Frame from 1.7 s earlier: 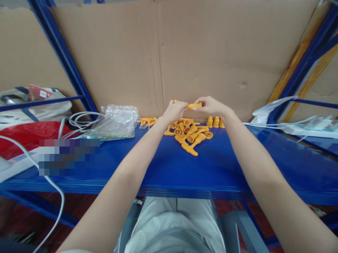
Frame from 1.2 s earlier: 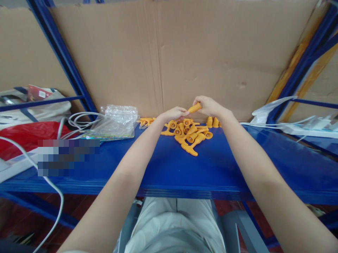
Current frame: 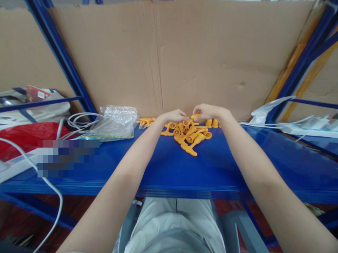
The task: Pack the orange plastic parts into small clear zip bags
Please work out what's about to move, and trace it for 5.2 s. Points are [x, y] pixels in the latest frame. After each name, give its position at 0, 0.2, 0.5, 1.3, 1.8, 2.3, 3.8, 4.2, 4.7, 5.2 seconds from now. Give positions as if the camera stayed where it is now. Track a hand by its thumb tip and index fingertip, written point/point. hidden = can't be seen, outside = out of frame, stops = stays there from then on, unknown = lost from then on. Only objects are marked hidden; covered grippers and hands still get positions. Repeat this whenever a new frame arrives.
orange T-handle corkscrew: [183, 117] [183, 116] [181, 115] [171, 110] [170, 110] [164, 113] hidden hidden hidden hidden
orange corkscrew cap: [196, 116] [199, 115] [205, 115] [228, 120] stops
orange T-handle corkscrew: [167, 132] [167, 132] [167, 132] [167, 132] [167, 132] [167, 132] [167, 132] [165, 126] [172, 111] [184, 109]
orange corkscrew cap: [172, 125] [172, 125] [172, 125] [172, 125] [172, 125] [172, 125] [172, 125] [170, 119] [180, 107] [195, 105]
left hand: [188, 121]/[185, 124] [185, 119]/[182, 122] [183, 117]/[179, 120] [170, 116]/[176, 113] [169, 114]/[174, 112] [163, 115]/[167, 116] [168, 127]/[168, 124] [167, 124]/[168, 122] [175, 113]/[177, 109] [188, 111]/[188, 112]
right hand: [194, 121]/[193, 117] [198, 118]/[196, 117] [205, 119]/[205, 119] [226, 125]/[225, 124] [226, 128]/[227, 125] [229, 128]/[227, 127] [229, 128]/[226, 127] [230, 127]/[227, 127] [232, 109]/[231, 107] [197, 94]/[193, 109]

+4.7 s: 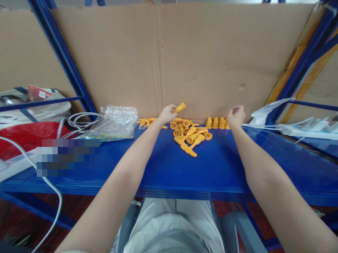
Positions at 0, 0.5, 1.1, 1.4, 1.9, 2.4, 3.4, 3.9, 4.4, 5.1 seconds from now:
orange T-handle corkscrew: [172, 112] [184, 110] [183, 112] [183, 116] [182, 116] [184, 118] [170, 111] [163, 122] stops
orange corkscrew cap: [181, 108] [195, 105] [193, 111] [193, 114] [196, 116] [197, 119] [213, 125] stops
left hand: [175, 114]/[177, 109] [188, 112]/[189, 113] [185, 113]/[187, 115] [187, 118]/[183, 122] [183, 119]/[182, 122] [184, 120]/[185, 121] [168, 114]/[173, 113] [162, 124]/[165, 125] [161, 127]/[164, 126] [166, 127]/[160, 126]
right hand: [232, 110]/[231, 108] [197, 95]/[193, 110] [193, 109]/[198, 113] [194, 119]/[197, 113] [200, 124]/[198, 116] [199, 126]/[200, 120] [210, 131]/[213, 131] [209, 130]/[215, 132] [207, 130]/[212, 133] [207, 130]/[212, 131]

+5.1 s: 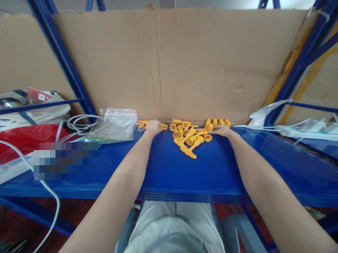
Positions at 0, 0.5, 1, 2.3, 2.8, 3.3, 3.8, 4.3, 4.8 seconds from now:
orange T-handle corkscrew: hidden hidden hidden [189, 113] [184, 115] [185, 117] [185, 118] [184, 123] [184, 123]
orange corkscrew cap: hidden hidden hidden [201, 117] [195, 113] [195, 116] [194, 118] [193, 123] [193, 122]
left hand: [165, 129]/[160, 128] [162, 128]/[160, 127] [168, 119]/[167, 122] [190, 114]/[191, 116] [189, 117]/[188, 118] [191, 120]/[190, 120] [192, 124]/[187, 126] [190, 130]/[184, 131] [190, 130]/[183, 131]

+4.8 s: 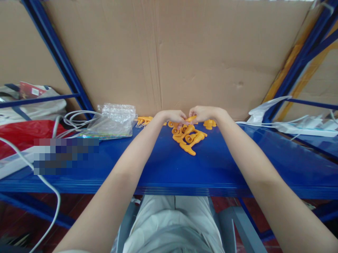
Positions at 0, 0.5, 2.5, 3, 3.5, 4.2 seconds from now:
orange T-handle corkscrew: [183, 119] [185, 120] [162, 120] [162, 120] hidden hidden
orange corkscrew cap: [192, 118] [197, 118] [215, 124] stops
left hand: [189, 126]/[182, 127] [188, 126]/[182, 128] [165, 125]/[167, 125] [166, 127]/[169, 125] [170, 125]/[173, 123] [182, 126]/[185, 125]
right hand: [193, 124]/[190, 121] [198, 122]/[196, 120] [215, 126]/[216, 126] [215, 126]/[216, 129] [217, 121]/[216, 122] [195, 124]/[193, 122]

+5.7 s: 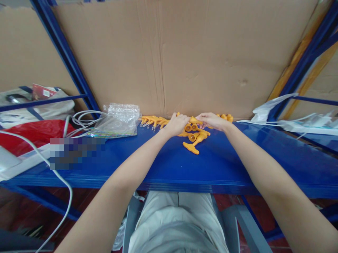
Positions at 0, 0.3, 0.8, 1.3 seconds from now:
orange T-handle corkscrew: [181, 117] [181, 117] [181, 117] [184, 123]
left hand: [184, 123]/[189, 121] [185, 125]/[187, 125] [186, 123]/[187, 124] [192, 120]/[191, 124]
right hand: [194, 118]/[194, 122] [192, 124]/[193, 125] [193, 122]/[191, 120] [196, 114]/[190, 115]

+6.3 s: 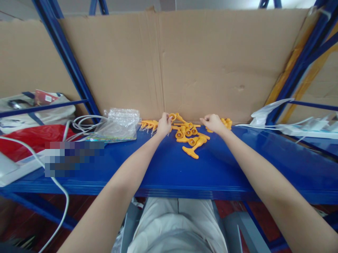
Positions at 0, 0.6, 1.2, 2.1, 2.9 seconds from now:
orange T-handle corkscrew: [169, 121] [179, 117] [183, 125] [184, 128] [182, 128]
orange corkscrew cap: [173, 117] [192, 123] [194, 125] [195, 121] [198, 120]
left hand: [170, 118]/[171, 116] [188, 124]/[192, 121] [184, 127]/[185, 128] [191, 121]/[195, 127] [187, 126]/[189, 126]
right hand: [200, 119]/[202, 125] [189, 117]/[186, 119] [190, 127]/[189, 125] [200, 118]/[195, 118] [200, 120]/[196, 119]

